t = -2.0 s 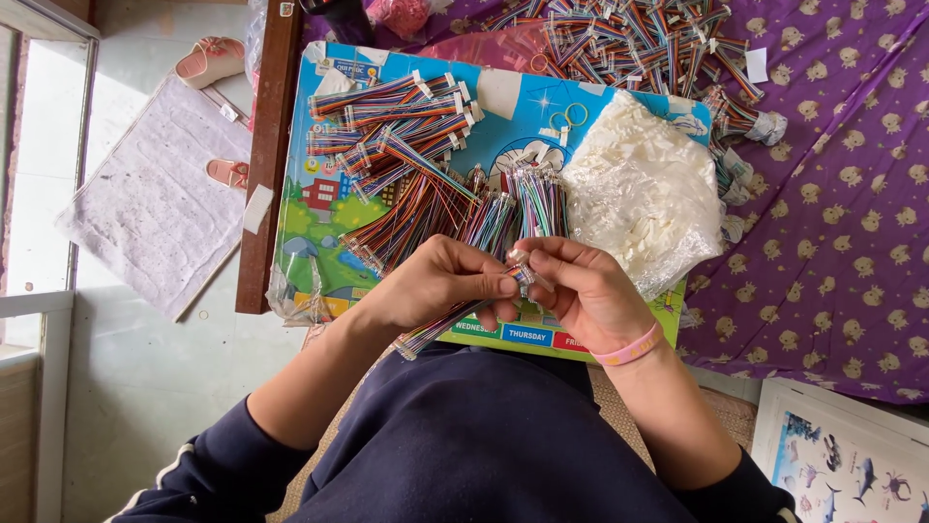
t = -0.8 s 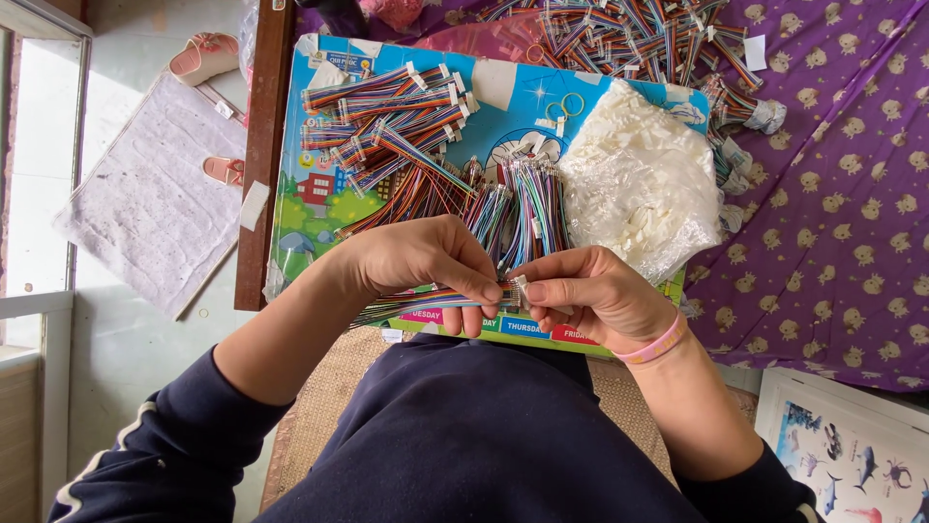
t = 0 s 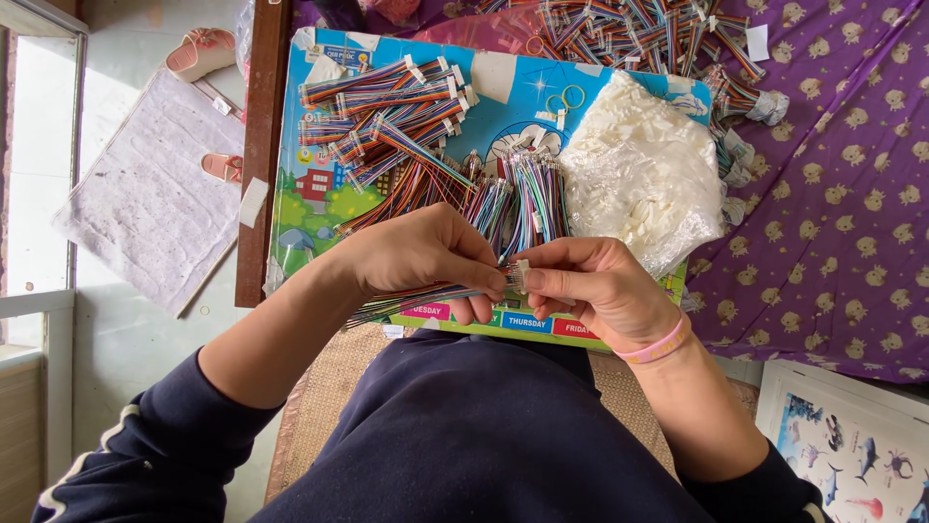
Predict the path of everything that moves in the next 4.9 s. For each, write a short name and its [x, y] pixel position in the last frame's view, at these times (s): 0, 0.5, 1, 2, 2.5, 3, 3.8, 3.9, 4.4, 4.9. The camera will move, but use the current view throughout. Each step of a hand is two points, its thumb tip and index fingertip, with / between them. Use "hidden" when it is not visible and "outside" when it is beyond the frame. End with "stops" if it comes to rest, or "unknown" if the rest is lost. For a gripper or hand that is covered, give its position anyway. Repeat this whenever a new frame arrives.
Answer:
multicolored ribbon cable: [428, 296] [427, 300] [431, 291] [423, 327] [428, 335] [423, 325] [427, 282] [431, 277] [438, 260] [390, 143]
small white plastic connector: [521, 273] [514, 268] [517, 270] [508, 284] [508, 285] [502, 278] [502, 268] [502, 263] [507, 237] [478, 184]
left hand: [504, 294]/[503, 300] [499, 284]/[496, 299] [489, 269]/[493, 288] [485, 287]/[491, 302] [488, 293]/[491, 315] [488, 279]/[491, 298] [485, 271]/[480, 291] [489, 263]/[485, 289] [495, 251]/[470, 268] [463, 185]/[460, 184]
right hand: [531, 280]/[518, 260] [515, 275]/[512, 265] [516, 275]/[511, 264] [511, 289]/[507, 277] [511, 292]/[506, 281] [505, 284]/[502, 274] [499, 277]/[498, 269] [498, 274]/[495, 263] [509, 247]/[506, 236] [521, 226]/[516, 216]

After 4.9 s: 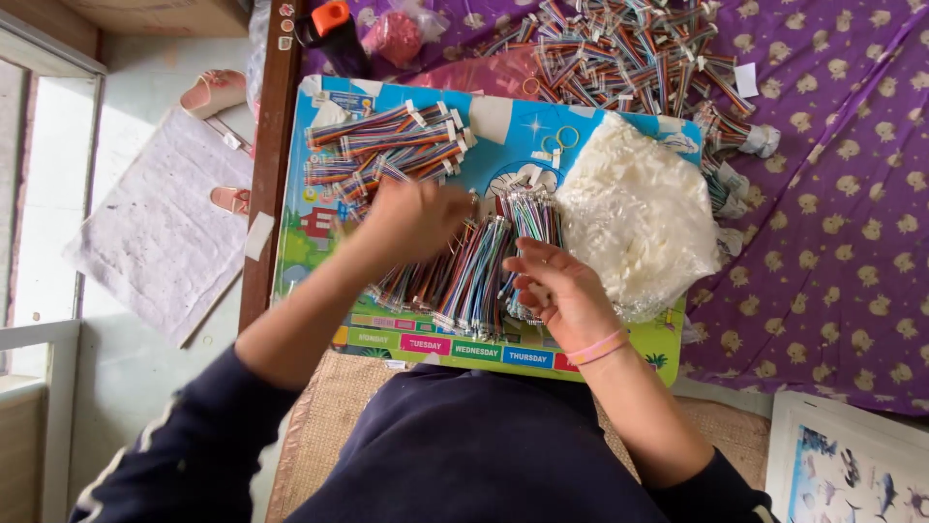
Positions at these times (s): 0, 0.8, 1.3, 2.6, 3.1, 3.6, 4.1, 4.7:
multicolored ribbon cable: [395, 177] [388, 123] stops
multicolored ribbon cable: hidden [459, 214] [494, 220] [482, 330] [469, 340] [468, 334] [462, 303] [457, 321]
small white plastic connector: [481, 218] [437, 138] stops
left hand: [466, 216]/[463, 215] [451, 232]/[452, 207] [506, 286]/[508, 308] [531, 271]/[523, 293] [526, 287]/[518, 321] [523, 278]/[513, 308] [505, 262]/[510, 268] [501, 293]/[504, 302]
right hand: [523, 256]/[518, 245] [472, 243]/[433, 264] [499, 297]/[510, 317] [526, 249]/[514, 246] [526, 250]/[510, 249] [530, 232]/[498, 250] [531, 248]/[507, 239] [534, 277]/[513, 222]

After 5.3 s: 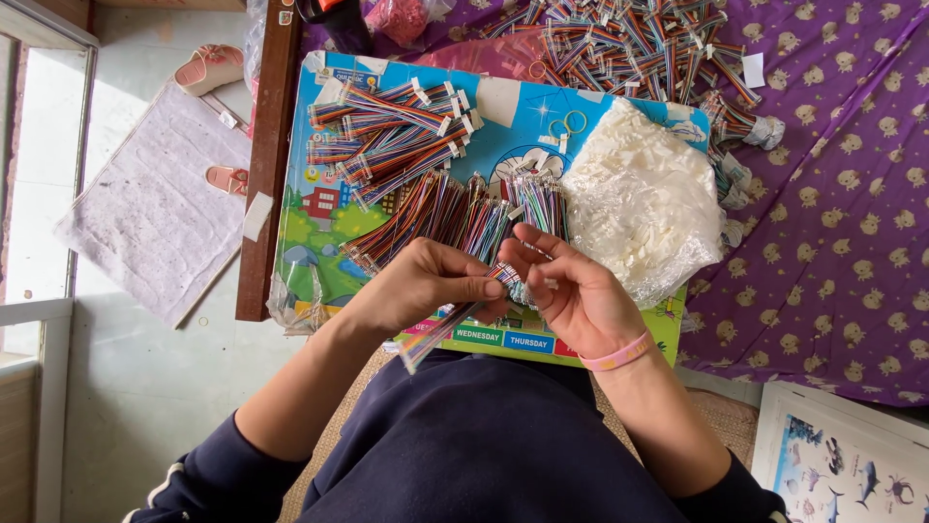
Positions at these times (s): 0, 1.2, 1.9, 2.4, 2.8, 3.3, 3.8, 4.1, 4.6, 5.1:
multicolored ribbon cable: [456, 317] [455, 319] [452, 326] [459, 332] [451, 329] [439, 338] [438, 335] [438, 339] stops
small white plastic connector: hidden hidden hidden hidden [550, 294] [531, 303] [532, 305] stops
left hand: [505, 294]/[502, 302] [513, 284]/[513, 293] [513, 309]/[510, 310] [518, 319]/[514, 320] [514, 308]/[512, 312] [509, 334]/[512, 332] [513, 332]/[515, 332] [515, 335]/[519, 337] stops
right hand: [541, 271]/[520, 231] [539, 265]/[524, 263] [542, 304]/[519, 272] [540, 279]/[529, 282] [550, 272]/[527, 266] [543, 303]/[528, 287] [546, 313]/[527, 288] stops

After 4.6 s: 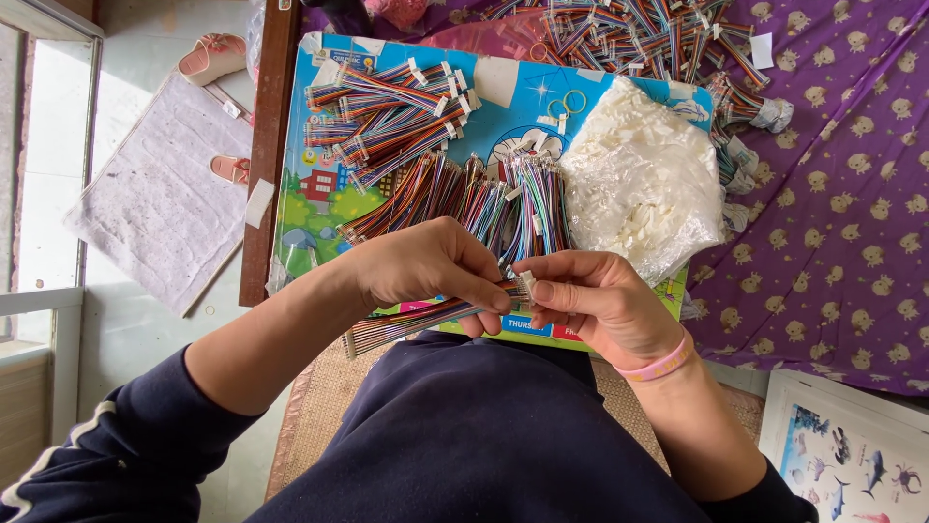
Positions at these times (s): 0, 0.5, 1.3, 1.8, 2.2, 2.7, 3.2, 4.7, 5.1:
small white plastic connector: [528, 285] [527, 288] [555, 304] [555, 314] [556, 313] hidden hidden [529, 290] [529, 290]
left hand: [507, 311]/[510, 311] [508, 316]/[511, 316] [507, 314]/[514, 313] [512, 309]/[515, 304] [509, 302]/[513, 298] [511, 289]/[512, 288] [513, 284]/[513, 291] [508, 315]/[508, 317] [505, 321]/[508, 320]
right hand: [540, 295]/[525, 272] [538, 294]/[521, 272] [542, 280]/[522, 259] [542, 285]/[527, 277] [542, 277]/[523, 279] [538, 282]/[527, 272] [542, 270]/[529, 264] [542, 299]/[525, 283] [541, 297]/[524, 282]

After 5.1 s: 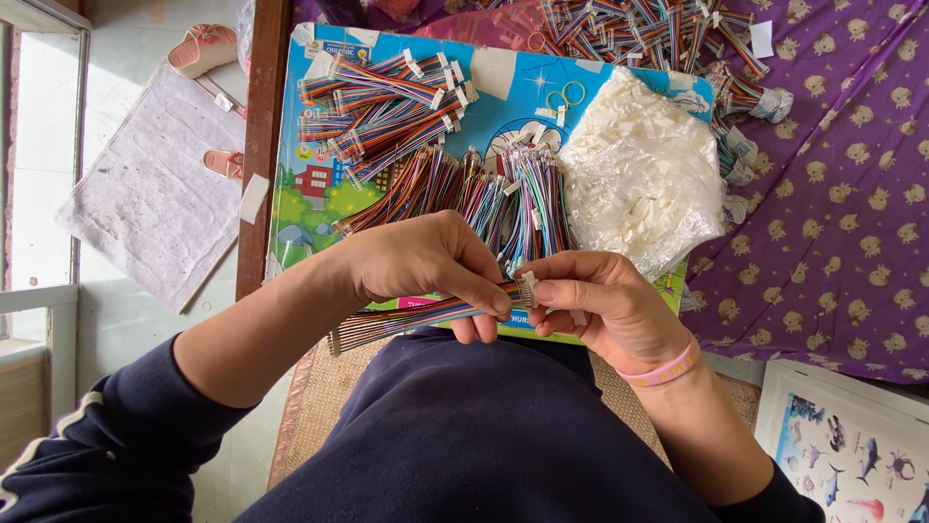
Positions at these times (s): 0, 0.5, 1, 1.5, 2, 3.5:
right hand: [543, 293]/[525, 278] [540, 295]/[525, 280] [533, 290]/[525, 281] [529, 295]/[520, 285] [534, 297]/[524, 284] [520, 285]/[518, 278]

